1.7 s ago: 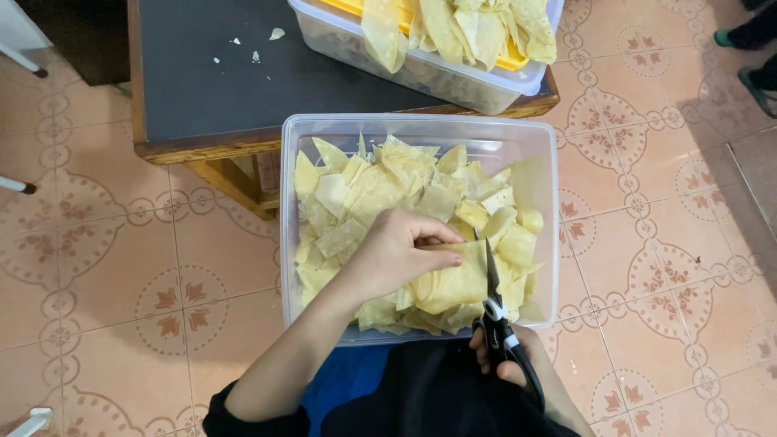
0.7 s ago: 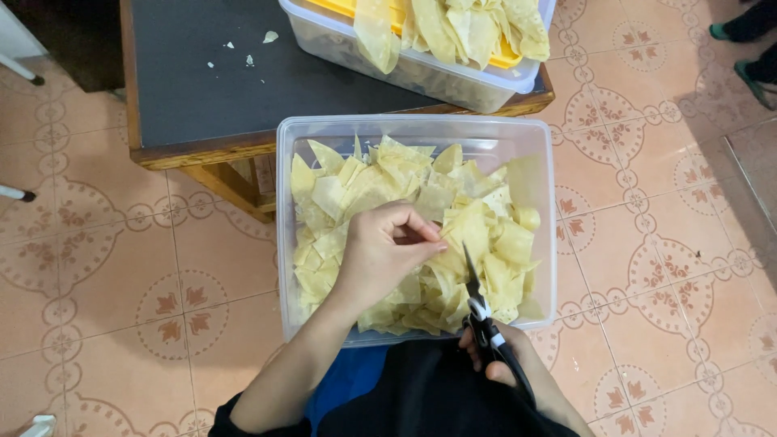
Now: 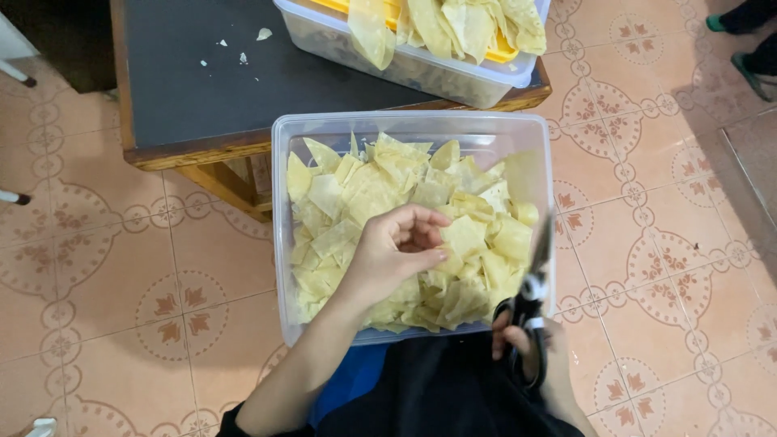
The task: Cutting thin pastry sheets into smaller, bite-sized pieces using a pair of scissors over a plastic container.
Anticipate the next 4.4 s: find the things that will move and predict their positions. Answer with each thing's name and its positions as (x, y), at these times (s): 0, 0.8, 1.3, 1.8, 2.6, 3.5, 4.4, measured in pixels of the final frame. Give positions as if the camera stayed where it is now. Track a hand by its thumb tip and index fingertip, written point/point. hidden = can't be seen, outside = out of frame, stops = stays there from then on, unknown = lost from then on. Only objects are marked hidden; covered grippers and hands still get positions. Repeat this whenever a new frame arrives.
black and white kitchen scissors: (532, 291) (588, 241) (560, 209) (537, 235) (594, 226) (605, 230) (563, 253)
layered yellow pastry piece: hidden (459, 228) (461, 225) (460, 226) (514, 239) (513, 233) hidden
left hand: (450, 255)/(449, 227) (439, 231)/(448, 213) (472, 257)/(464, 235) (492, 257)/(479, 237) (447, 246)/(450, 227) (514, 185)/(505, 162) (485, 286)/(473, 291)
right hand: (506, 325)/(496, 325) (507, 276)/(525, 262) (482, 254)/(500, 238) (472, 255)/(488, 250) (525, 251)/(540, 243) (543, 250)/(549, 256) (504, 293)/(511, 272)

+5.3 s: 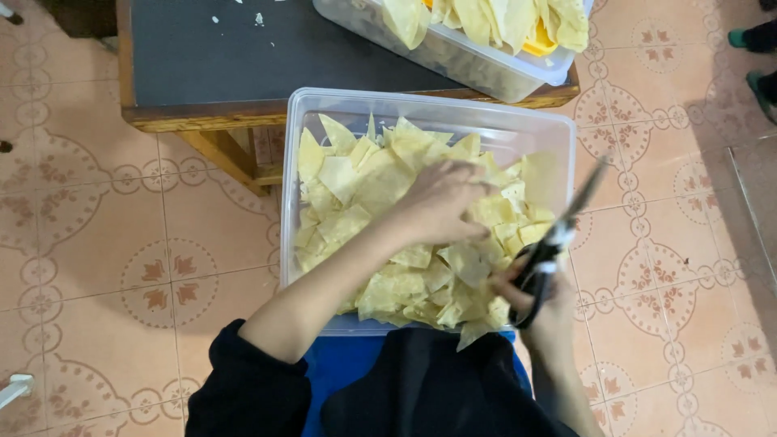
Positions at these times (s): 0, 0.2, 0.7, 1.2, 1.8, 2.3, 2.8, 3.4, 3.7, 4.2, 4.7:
black and white kitchen scissors: (556, 240) (650, 190) (654, 227) (633, 235) (466, 292) (496, 290) (498, 298) (545, 245) (652, 213) (518, 283) (497, 288)
long yellow pastry sheet: hidden hidden hidden hidden (384, 156) (493, 224) (474, 244) (489, 251) (495, 242) (473, 177) (473, 227)
left hand: (491, 237)/(500, 194) (481, 187)/(489, 175) (465, 187)/(494, 194) (406, 223)/(375, 186) (365, 146)/(357, 172) (456, 207)/(418, 233) (463, 221)/(447, 243) (467, 252)/(442, 246) (438, 259)/(468, 235) (437, 188)/(434, 186) (469, 227)/(461, 234)
right hand: (489, 283)/(508, 274) (538, 228)/(571, 221) (548, 254)/(561, 248) (549, 268)/(552, 258) (483, 346)/(450, 323) (490, 342)/(483, 328) (514, 346)/(474, 335) (499, 294)/(486, 283) (532, 245)/(557, 229) (522, 343)/(495, 290) (486, 340)/(483, 318)

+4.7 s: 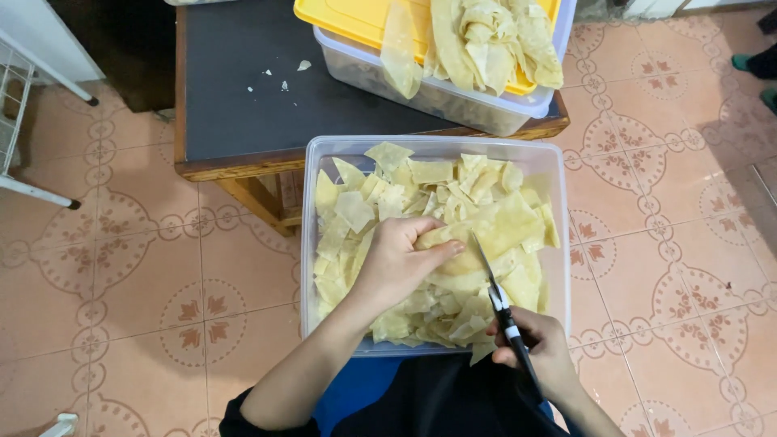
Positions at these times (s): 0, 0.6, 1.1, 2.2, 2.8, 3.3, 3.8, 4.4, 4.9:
black and white kitchen scissors: (501, 306) (545, 287) (568, 249) (578, 244) (620, 249) (592, 241) (583, 245) (590, 253) (579, 252)
long yellow pastry sheet: (467, 245) (449, 245) hidden hidden hidden hidden hidden hidden hidden
pale layered pastry piece: hidden hidden (483, 286) (470, 292) (517, 280) hidden hidden hidden hidden
square yellow pastry piece: hidden hidden (464, 224) (464, 224) (464, 224) (505, 258) (502, 271) (509, 262) (497, 282)
left hand: (463, 246)/(457, 253) (441, 240)/(435, 231) (478, 284)/(483, 278) (447, 296)/(437, 282) (466, 288)/(467, 289) (475, 256)/(471, 244) (493, 282)/(491, 278) (499, 284)/(501, 272) (491, 275)/(486, 277)
right hand: (493, 355)/(492, 337) (515, 326)/(509, 320) (490, 285)/(513, 265) (501, 287)/(520, 266) (532, 290)/(549, 277) (512, 285)/(536, 268) (498, 291)/(525, 272) (489, 285)/(517, 273) (493, 291)/(517, 279)

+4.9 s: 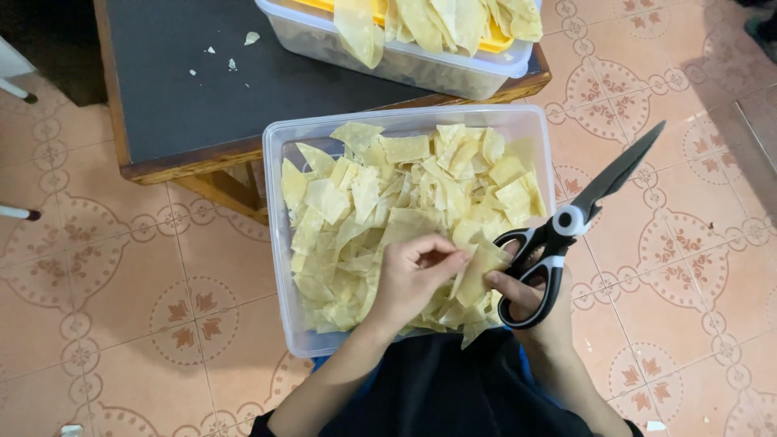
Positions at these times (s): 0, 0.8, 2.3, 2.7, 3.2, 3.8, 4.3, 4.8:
black and white kitchen scissors: (565, 223) (545, 225) (593, 227) (583, 225) (604, 215) (588, 200) (583, 198) (552, 213)
small layered pastry piece: hidden hidden hidden hidden (485, 166) (507, 221) (497, 227) (492, 234)
left hand: (473, 258)/(468, 260) (465, 262)/(470, 276) (438, 146)/(431, 149) (492, 169)/(447, 198) (470, 191)/(463, 175) (497, 245)/(503, 233) (481, 241)/(483, 227) (483, 241)/(491, 228)
right hand: (477, 272)/(501, 257) (469, 273)/(499, 248) (525, 264)/(530, 257) (519, 263)/(526, 257) (523, 248)/(533, 241) (499, 239)/(518, 221) (497, 240)/(515, 222) (480, 249)/(505, 232)

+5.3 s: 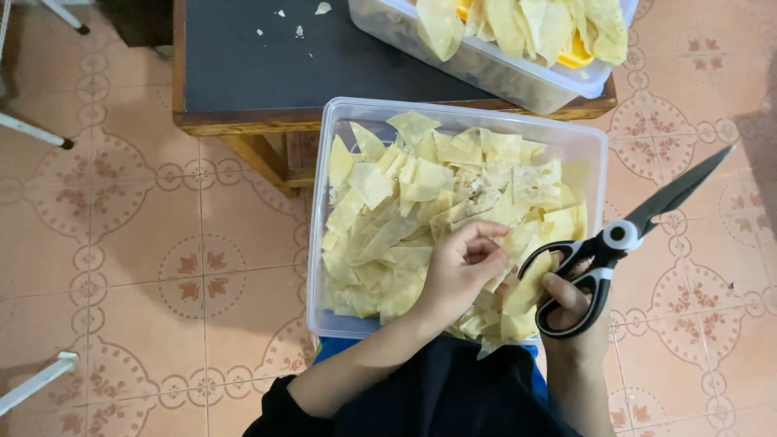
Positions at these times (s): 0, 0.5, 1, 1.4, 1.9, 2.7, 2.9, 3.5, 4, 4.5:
black and white kitchen scissors: (617, 238) (620, 242) (643, 255) (600, 259) (510, 273) (493, 293) (514, 289) (521, 295) (493, 274) (565, 264)
thin translucent pastry strip: hidden hidden hidden hidden (391, 174) (449, 246) (475, 244) hidden hidden hidden
left hand: (501, 257)/(507, 233) (512, 274)/(517, 264) (439, 232)/(429, 191) (371, 193)/(376, 165) (395, 195)/(402, 149) (458, 238)/(491, 158) (479, 238)/(511, 131) (418, 165)/(429, 138) (458, 217)/(476, 214) (364, 203)/(379, 187)
right hand: (539, 270)/(551, 254) (528, 270)/(550, 263) (566, 265)/(582, 254) (541, 278)/(552, 270) (487, 309)/(486, 301) (514, 352)/(465, 317) (515, 339)/(496, 334) (524, 344)/(485, 327) (523, 338)/(442, 313) (572, 314)/(500, 295)

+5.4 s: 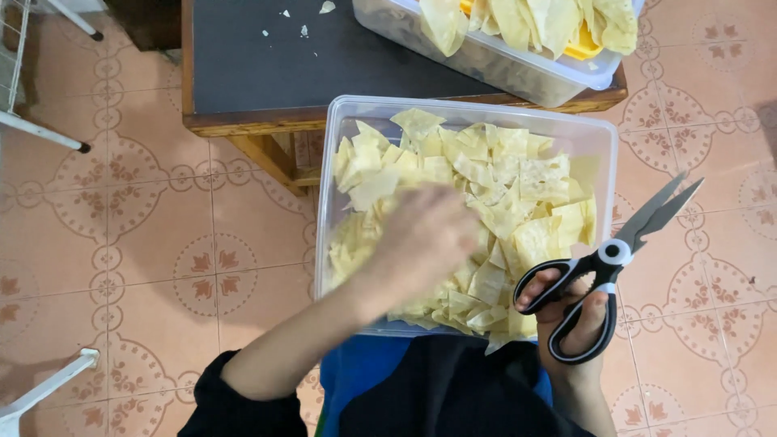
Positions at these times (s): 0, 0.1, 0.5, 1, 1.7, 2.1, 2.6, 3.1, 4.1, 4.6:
black and white kitchen scissors: (612, 255) (624, 251) (712, 294) (694, 280) (673, 274) (684, 285) (637, 271) (593, 256) (517, 277) (516, 271)
thin translucent pastry strip: hidden hidden hidden hidden hidden hidden hidden hidden (509, 175) (537, 206)
left hand: (482, 235)/(475, 236) (497, 340)/(527, 282) (514, 268)/(530, 274) (434, 184)/(416, 130) (458, 227)/(470, 214) (441, 232)/(445, 214) (489, 231)/(483, 192) (450, 197)/(414, 184) (491, 163)/(493, 160) (501, 207)/(505, 207)
right hand: (605, 294)/(540, 277) (615, 290)/(549, 274) (679, 313)/(624, 296) (665, 301)/(604, 288) (650, 293)/(597, 286) (656, 302)/(605, 293) (601, 292)/(569, 282) (560, 280)/(539, 271) (558, 329)/(477, 315) (517, 321)/(486, 317)

